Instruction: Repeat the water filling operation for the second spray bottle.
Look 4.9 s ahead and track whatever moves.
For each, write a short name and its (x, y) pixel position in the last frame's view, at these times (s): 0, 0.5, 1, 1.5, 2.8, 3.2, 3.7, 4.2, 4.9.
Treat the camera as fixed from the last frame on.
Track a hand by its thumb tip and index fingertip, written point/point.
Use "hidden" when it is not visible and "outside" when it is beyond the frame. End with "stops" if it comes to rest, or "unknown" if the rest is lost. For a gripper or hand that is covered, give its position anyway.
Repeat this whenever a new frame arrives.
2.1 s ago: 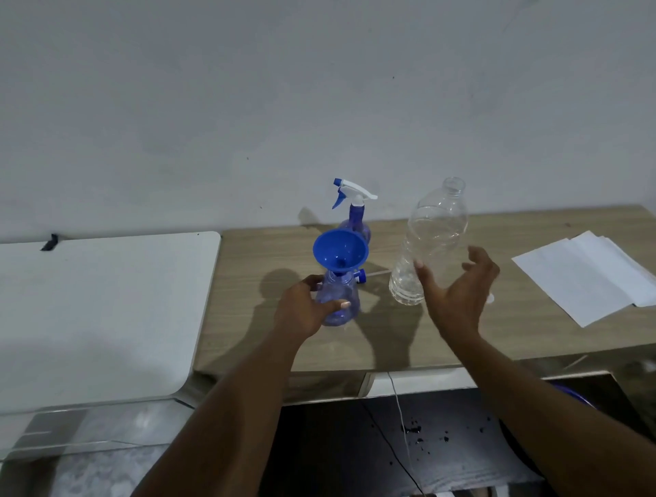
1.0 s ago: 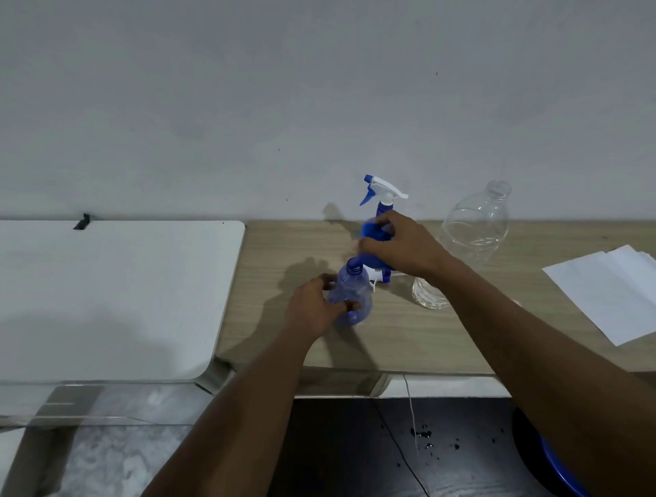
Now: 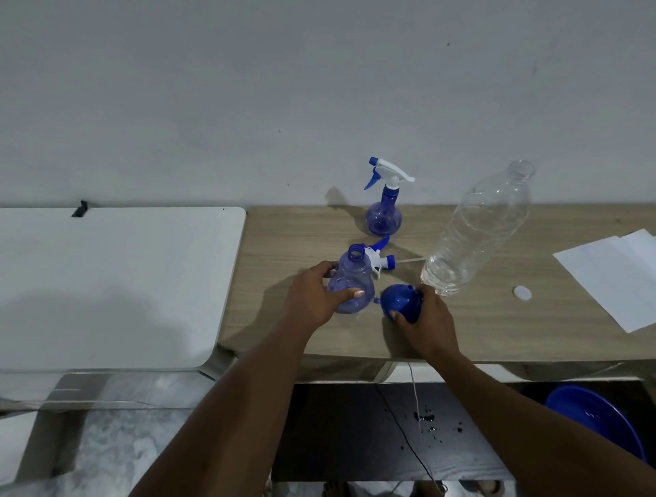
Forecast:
tall translucent blue spray bottle: (352, 282) (353, 282) (354, 281) (354, 281) (353, 284) (353, 286) (353, 287) (352, 290) (428, 337)
white and blue trigger spray head: (377, 258) (376, 256) (368, 240) (385, 163) (342, 236) (342, 236) (343, 238) (346, 236) (376, 258)
left hand: (361, 292)/(341, 267) (363, 293)/(341, 267) (364, 292)/(342, 265) (363, 293)/(342, 271) (354, 291)/(341, 270) (359, 295)/(342, 270) (361, 297)/(344, 272) (362, 298)/(344, 272) (345, 325)/(343, 310)
right hand: (388, 316)/(414, 291) (387, 270)/(386, 253) (377, 248)/(373, 239) (387, 187)/(382, 145) (356, 256)/(349, 237) (347, 255)/(350, 234) (349, 258)/(352, 235) (350, 260)/(356, 236) (360, 271)/(361, 273)

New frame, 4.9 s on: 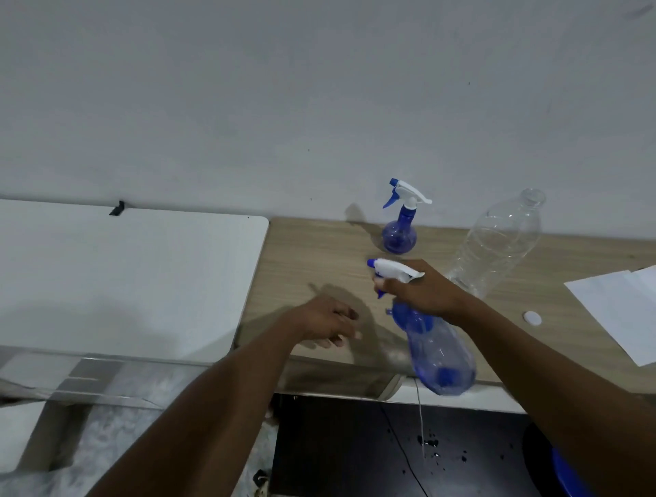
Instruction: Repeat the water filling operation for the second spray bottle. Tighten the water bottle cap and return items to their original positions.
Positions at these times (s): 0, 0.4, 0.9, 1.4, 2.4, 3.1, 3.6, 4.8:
tall translucent blue spray bottle: (439, 350) (465, 384) (466, 380) (432, 346) (349, 224) stops
white and blue trigger spray head: (394, 271) (401, 305) (397, 302) (387, 262) (345, 175) (352, 175) stops
large clear plastic water bottle: (496, 244) (496, 244) (496, 244) (496, 244) (496, 244) (496, 244) (512, 253) (520, 259)
small white bottle cap: (532, 319) (532, 319) (532, 319) (532, 319) hidden hidden hidden (559, 198)
left hand: (359, 332)/(357, 319) (297, 296)/(302, 286) (296, 295)/(301, 283) (294, 289)/(300, 277) (308, 253)/(310, 238) (454, 287)/(431, 244) (513, 286)/(483, 248) (524, 285)/(483, 252)
right hand: (378, 281)/(378, 283) (392, 318)/(399, 332) (383, 314)/(396, 327) (377, 259)/(382, 272) (357, 183)/(353, 176) (497, 304)/(493, 297) (537, 320)/(524, 311) (556, 196)/(534, 190)

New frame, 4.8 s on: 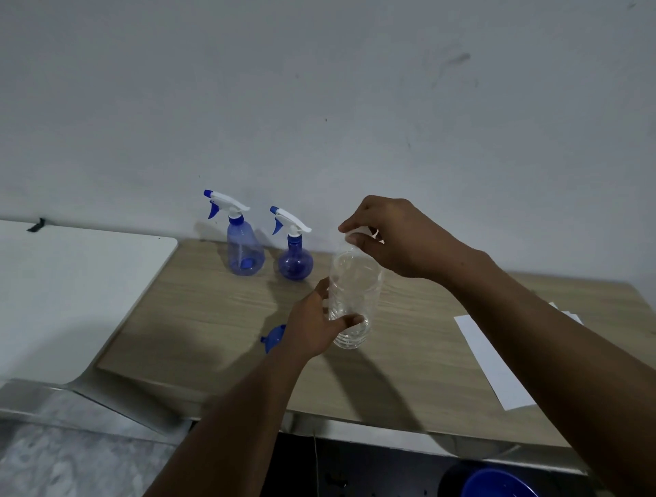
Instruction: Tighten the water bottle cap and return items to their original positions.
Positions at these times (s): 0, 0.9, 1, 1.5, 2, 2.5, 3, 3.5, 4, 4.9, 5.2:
blue plastic funnel: (275, 338) (275, 338) (275, 338) (275, 338) (275, 338) (275, 338) (300, 336) (338, 271) stops
large clear plastic water bottle: (355, 291) (357, 292) (358, 292) (363, 295) (366, 299) (373, 302) (375, 291) (403, 213) (401, 222) (399, 227) (399, 227)
small white bottle cap: (361, 233) (361, 232) (363, 234) (368, 242) (370, 249) (386, 251) (386, 235) (420, 154) (416, 171) stops
left hand: (364, 318)/(339, 282) (369, 319)/(344, 282) (371, 320)/(346, 283) (374, 325)/(352, 289) (375, 329)/(356, 290) (314, 339)/(302, 298) (297, 327)/(295, 321) (335, 261)/(333, 259) (342, 257)/(341, 255) (408, 308)/(401, 283) (433, 352)/(429, 325)
right hand: (349, 231)/(338, 224) (349, 237)/(352, 221) (354, 235)/(355, 226) (364, 242)/(360, 234) (357, 250)/(363, 246) (361, 304)/(378, 262) (360, 313)/(379, 277) (386, 226)/(412, 206) (383, 245)/(410, 222) (440, 299)/(462, 290) (476, 346)/(498, 338)

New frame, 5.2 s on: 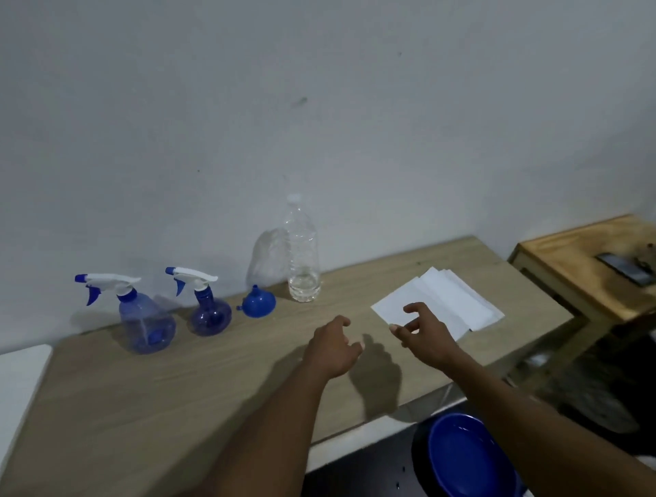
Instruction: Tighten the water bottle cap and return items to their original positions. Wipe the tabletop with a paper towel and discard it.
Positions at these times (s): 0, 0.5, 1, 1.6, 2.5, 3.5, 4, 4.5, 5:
white paper towel sheet: (412, 305) (412, 305) (411, 317) (402, 319) (301, 363) (226, 384) (194, 402) (164, 399) (167, 388)
left hand: (362, 344)/(351, 323) (408, 353)/(390, 332) (428, 331)/(413, 308) (394, 320)/(393, 321) (264, 308)/(278, 324) (152, 367)/(157, 358) (137, 431)/(131, 413) (81, 415)/(89, 411) (102, 441)/(108, 427)
right hand: (391, 324)/(404, 311) (466, 341)/(475, 334) (465, 311)/(464, 295) (461, 306)/(461, 295) (305, 324)/(301, 321) (239, 350)/(235, 345) (217, 402)/(216, 398) (186, 365)/(189, 370) (194, 393)/(194, 382)

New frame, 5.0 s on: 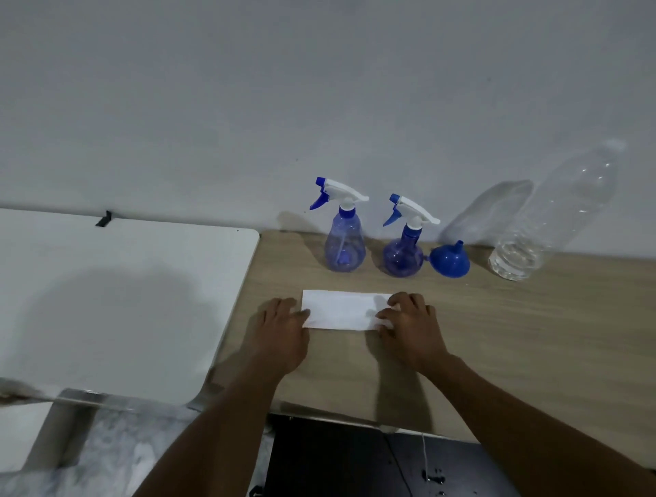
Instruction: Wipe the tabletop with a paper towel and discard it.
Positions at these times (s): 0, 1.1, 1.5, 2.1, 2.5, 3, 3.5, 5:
white paper towel sheet: (345, 309) (338, 291) (369, 291) (466, 302) (465, 312) (367, 298) (241, 293) (519, 342)
left hand: (302, 336)/(303, 324) (282, 322)/(278, 295) (324, 320)/(318, 297) (401, 340)/(393, 313) (336, 350)/(330, 323) (226, 353)/(227, 324) (186, 368)/(187, 341) (443, 377)/(430, 351)
right hand: (382, 330)/(380, 318) (338, 315)/(328, 291) (377, 311)/(364, 289) (467, 322)/(451, 297) (461, 332)/(470, 308) (334, 319)/(364, 301) (222, 335)/(239, 302) (498, 390)/(509, 347)

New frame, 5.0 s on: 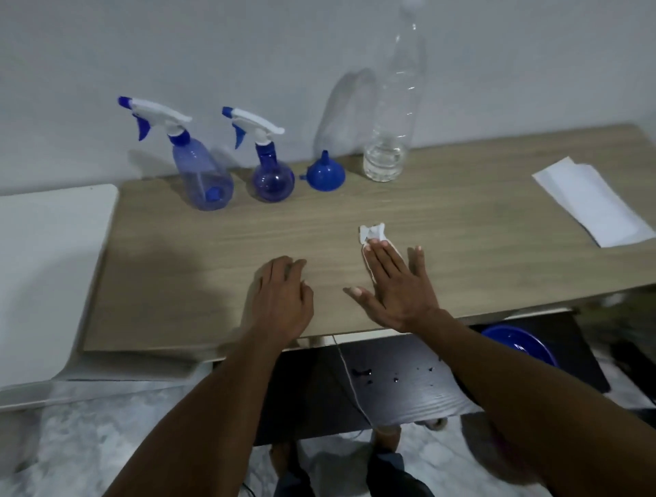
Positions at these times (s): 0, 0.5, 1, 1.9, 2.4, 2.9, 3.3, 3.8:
white paper towel sheet: (373, 237) (480, 240) (373, 272) (276, 313) (440, 283) outside outside outside
left hand: (303, 285)/(299, 266) (366, 286)/(359, 267) (249, 320)/(252, 294) (186, 299)/(186, 265) (328, 253)/(335, 211) (642, 322)/(655, 270) outside outside
right hand: (355, 284)/(370, 244) (443, 271)/(470, 247) (325, 306)/(357, 280) (280, 291)/(265, 288) (448, 271)/(434, 265) outside outside outside

